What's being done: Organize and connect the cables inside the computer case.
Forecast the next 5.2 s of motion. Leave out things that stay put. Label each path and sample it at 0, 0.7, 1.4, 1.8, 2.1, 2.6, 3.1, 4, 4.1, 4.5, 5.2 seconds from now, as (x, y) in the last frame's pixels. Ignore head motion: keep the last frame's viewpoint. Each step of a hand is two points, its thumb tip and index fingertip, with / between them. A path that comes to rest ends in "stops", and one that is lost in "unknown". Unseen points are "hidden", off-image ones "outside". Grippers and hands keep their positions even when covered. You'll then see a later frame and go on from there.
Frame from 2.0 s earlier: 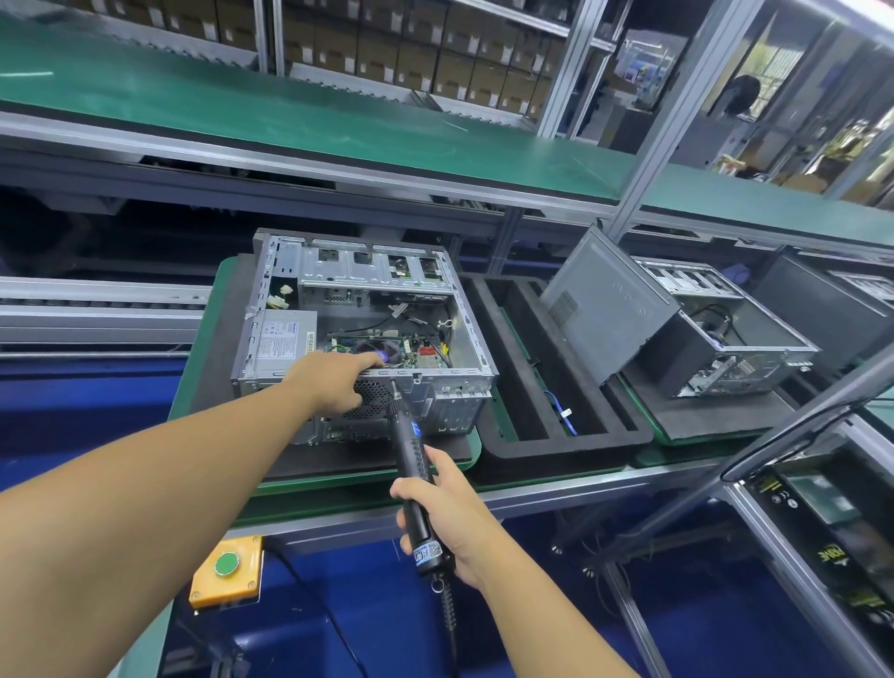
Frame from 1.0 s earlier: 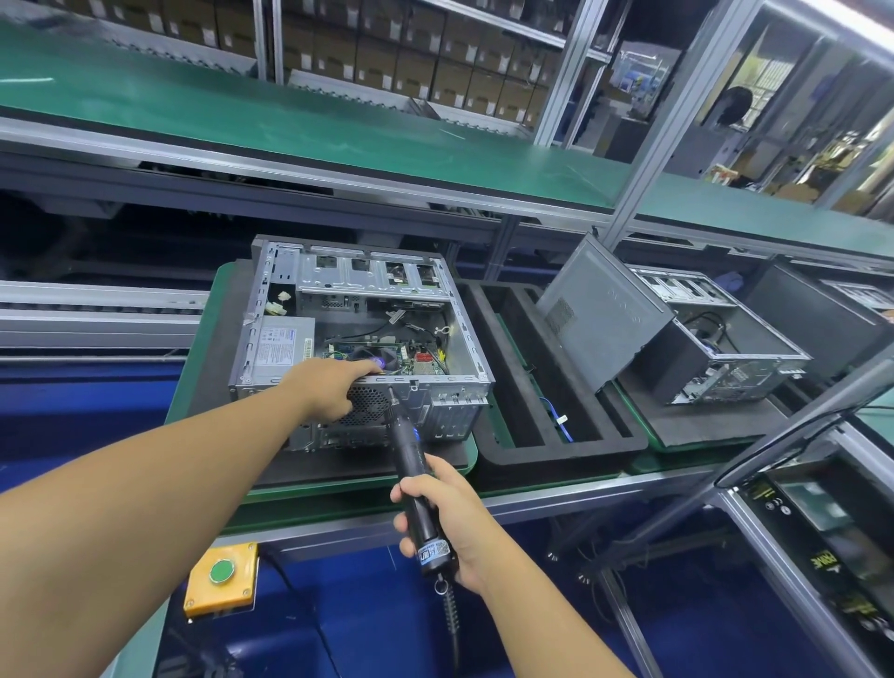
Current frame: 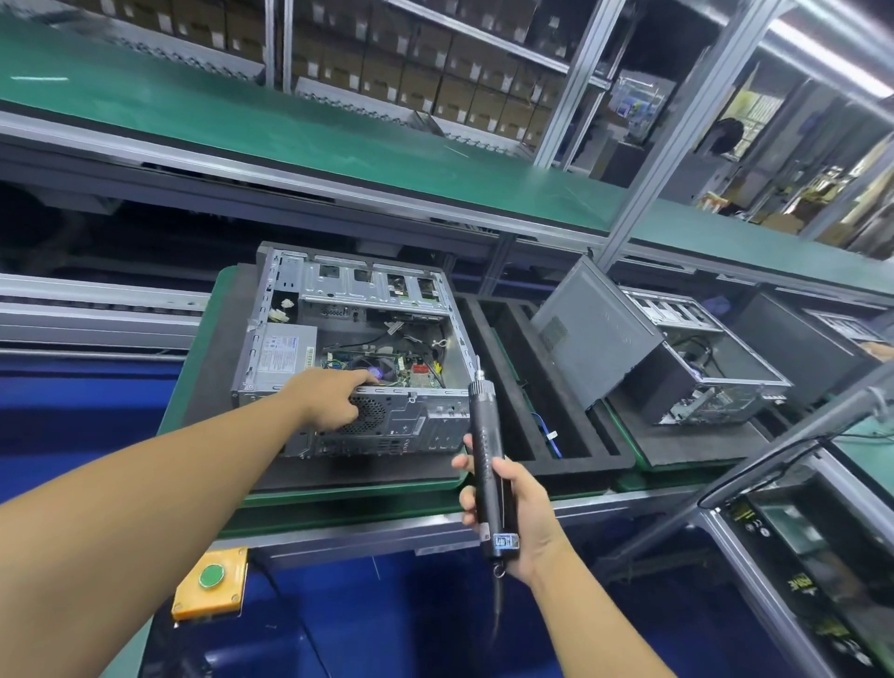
black electric screwdriver: (489, 466) (489, 409) (528, 407) (498, 403) (477, 407) stops
left hand: (348, 404)/(379, 378) (371, 408)/(379, 380) (426, 369)/(414, 380) (431, 367)/(428, 381) (406, 370)/(404, 383) (369, 362)/(379, 365) (338, 353)/(354, 358) (314, 342)/(313, 345) (312, 345)/(312, 349) (335, 346)/(325, 358) (288, 310)/(290, 301)
right hand: (483, 463)/(458, 446) (473, 411)/(482, 392) (521, 406)/(516, 407) (484, 401)/(484, 403) (460, 396)/(460, 399) (453, 390)/(464, 391) (471, 334)/(471, 332) (413, 353)/(399, 353) (415, 358)/(404, 350) (409, 369)/(408, 370) (383, 345)/(373, 351)

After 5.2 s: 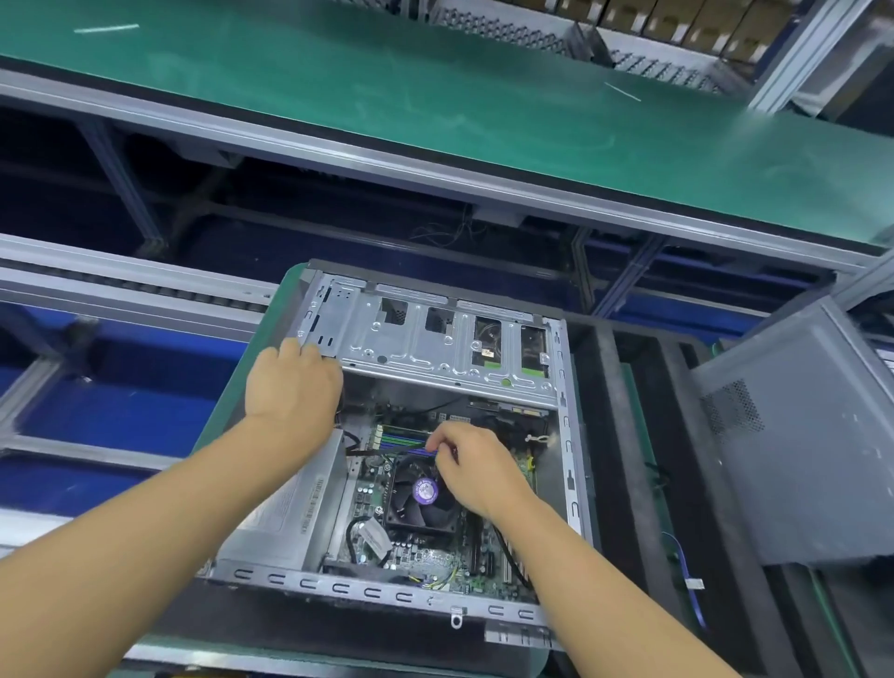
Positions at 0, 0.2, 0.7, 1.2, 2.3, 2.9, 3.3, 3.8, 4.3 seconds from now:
blue SATA cable: (686, 573) (686, 573) (686, 573) (686, 573) (686, 573) (697, 592) (679, 620) (736, 409) (573, 336)
black power supply lead: (391, 452) (362, 452) (442, 438) (449, 442) hidden hidden hidden hidden hidden
left hand: (311, 386)/(321, 366) (308, 383)/(323, 369) (406, 430)/(410, 423) (447, 444)/(437, 438) (468, 442)/(441, 450) (652, 472)/(671, 486) (637, 468)/(648, 482) (682, 438)/(684, 437) (535, 323)/(548, 368)
right hand: (447, 442)/(430, 447) (474, 440)/(462, 436) (479, 464)/(506, 426) (455, 489)/(461, 457) (481, 469)/(482, 488) (712, 549)/(692, 531) (684, 553)/(676, 546) (745, 418)/(731, 432) (590, 353)/(579, 388)

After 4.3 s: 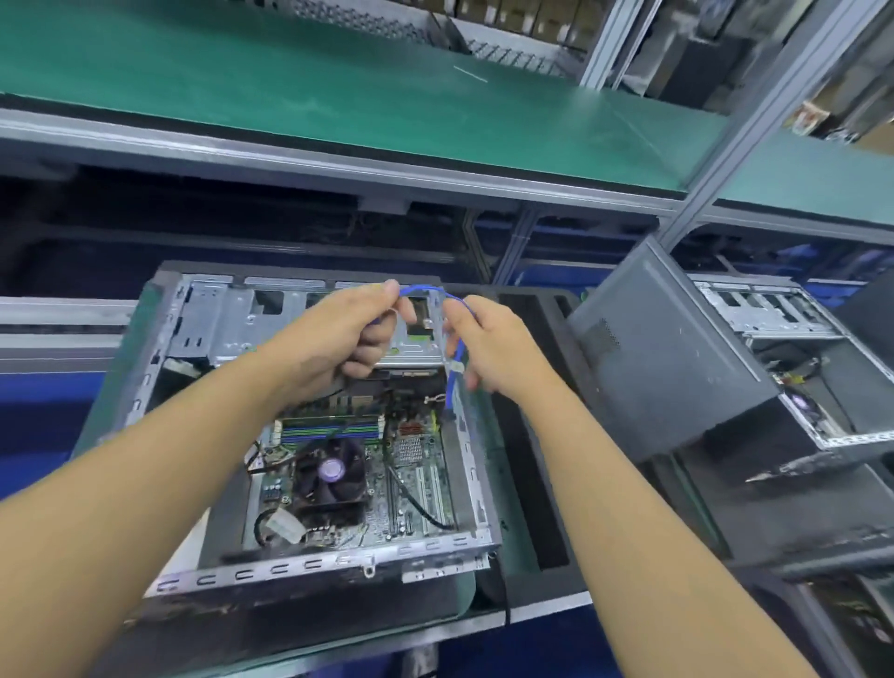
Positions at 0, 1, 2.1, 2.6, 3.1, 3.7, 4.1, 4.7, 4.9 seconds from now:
blue SATA cable: (436, 291) (400, 490) (382, 475) (361, 514) (339, 499) (362, 511) (360, 506) stops
left hand: (393, 281)/(410, 320) (339, 512)/(332, 519) (363, 405)/(355, 373) (358, 397)/(344, 381) (354, 404)/(359, 392) (353, 413)/(356, 399) (347, 416)/(348, 405) stops
right hand: (449, 303)/(448, 337) (427, 365)/(397, 378) (394, 395)/(397, 385) (410, 401)/(389, 398) (394, 396)/(389, 395) (404, 392)/(402, 393) (396, 404)/(410, 393) (400, 390)/(409, 387) (399, 390)/(407, 386)

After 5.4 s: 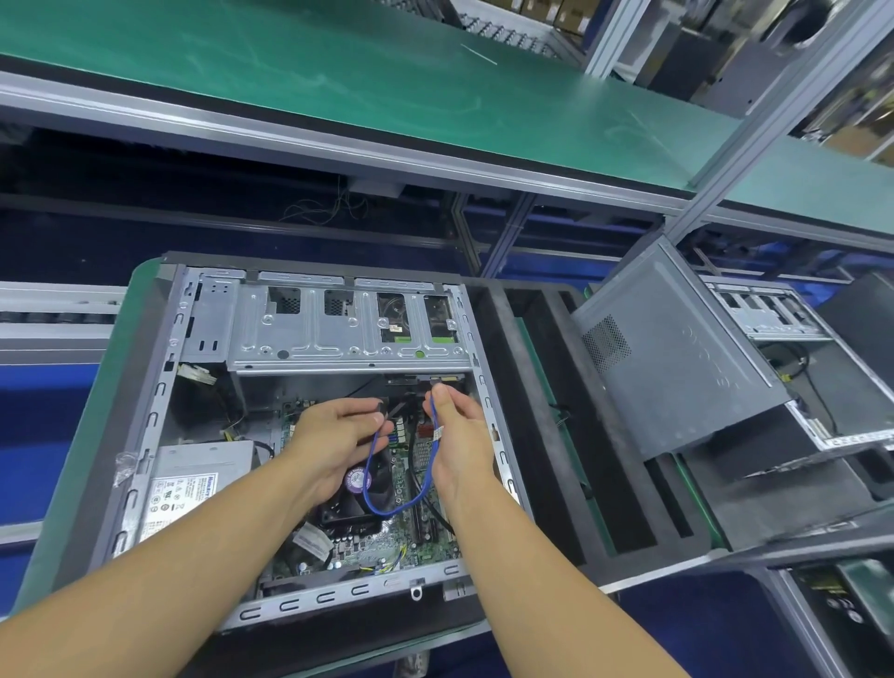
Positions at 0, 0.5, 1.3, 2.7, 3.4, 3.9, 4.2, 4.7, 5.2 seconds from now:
blue SATA cable: (393, 510) (397, 510) (420, 507) (422, 481) (431, 471) stops
left hand: (379, 421)/(377, 410) (385, 420)/(384, 407) (381, 431)/(398, 420) (388, 429)/(403, 438) (381, 428)/(387, 435) stops
right hand: (433, 392)/(435, 391) (437, 396)/(431, 394) (436, 443)/(416, 433) (440, 438)/(428, 430) (440, 433)/(421, 434) (433, 432)/(416, 432) (442, 435)/(423, 435) (436, 429)/(418, 430) (434, 429)/(421, 425)

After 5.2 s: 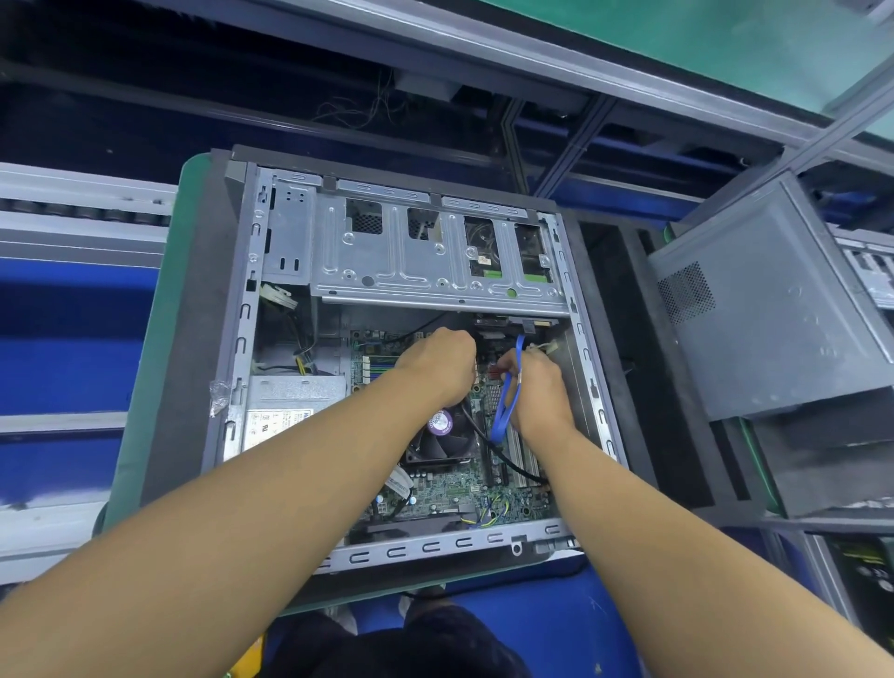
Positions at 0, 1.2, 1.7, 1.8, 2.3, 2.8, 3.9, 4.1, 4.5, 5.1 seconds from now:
blue SATA cable: (501, 417) (517, 411) (513, 410) (512, 411) (512, 411) (508, 411) (488, 405) (488, 400) (525, 371) (525, 371)
left hand: (453, 373)/(458, 377) (462, 373)/(484, 384) (463, 374)/(482, 384) (462, 374)/(480, 383) (460, 374)/(475, 380) (458, 374)/(472, 379) (460, 370)/(482, 384) (465, 366)/(485, 384) (509, 348)/(513, 353) (657, 364)/(675, 372)
right hand: (510, 374)/(495, 368) (520, 383)/(515, 387) (546, 383)/(519, 380) (545, 386)/(518, 387) (542, 383)/(514, 371) (535, 391)/(520, 369) (525, 387)/(509, 386) (518, 390)/(507, 381) (536, 391)/(531, 373) (672, 384)/(660, 378)

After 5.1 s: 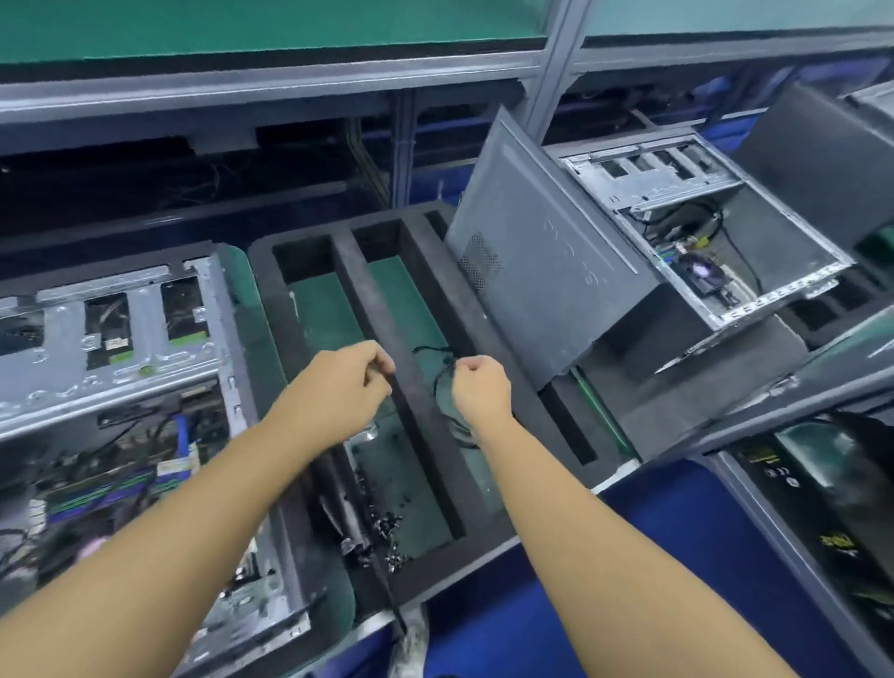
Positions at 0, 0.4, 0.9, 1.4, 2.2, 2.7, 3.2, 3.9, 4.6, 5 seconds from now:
black drive power cable: (439, 384) (429, 337) (139, 412) outside (73, 500) (5, 523) (28, 508) (92, 560) (17, 500) (95, 508)
left hand: (373, 375)/(393, 376) (365, 359)/(381, 351) (31, 240)/(104, 271) outside (134, 447)/(144, 446) outside/(11, 487) (64, 474)/(87, 478) (71, 486)/(75, 506) outside/(18, 486) outside
right hand: (459, 371)/(456, 366) (435, 329)/(428, 337) (202, 416)/(211, 409) (27, 638)/(69, 616) (33, 567)/(103, 588) (129, 450)/(130, 430) (128, 489)/(120, 457) (196, 458)/(178, 451) (149, 423)/(118, 446) (209, 424)/(187, 431)

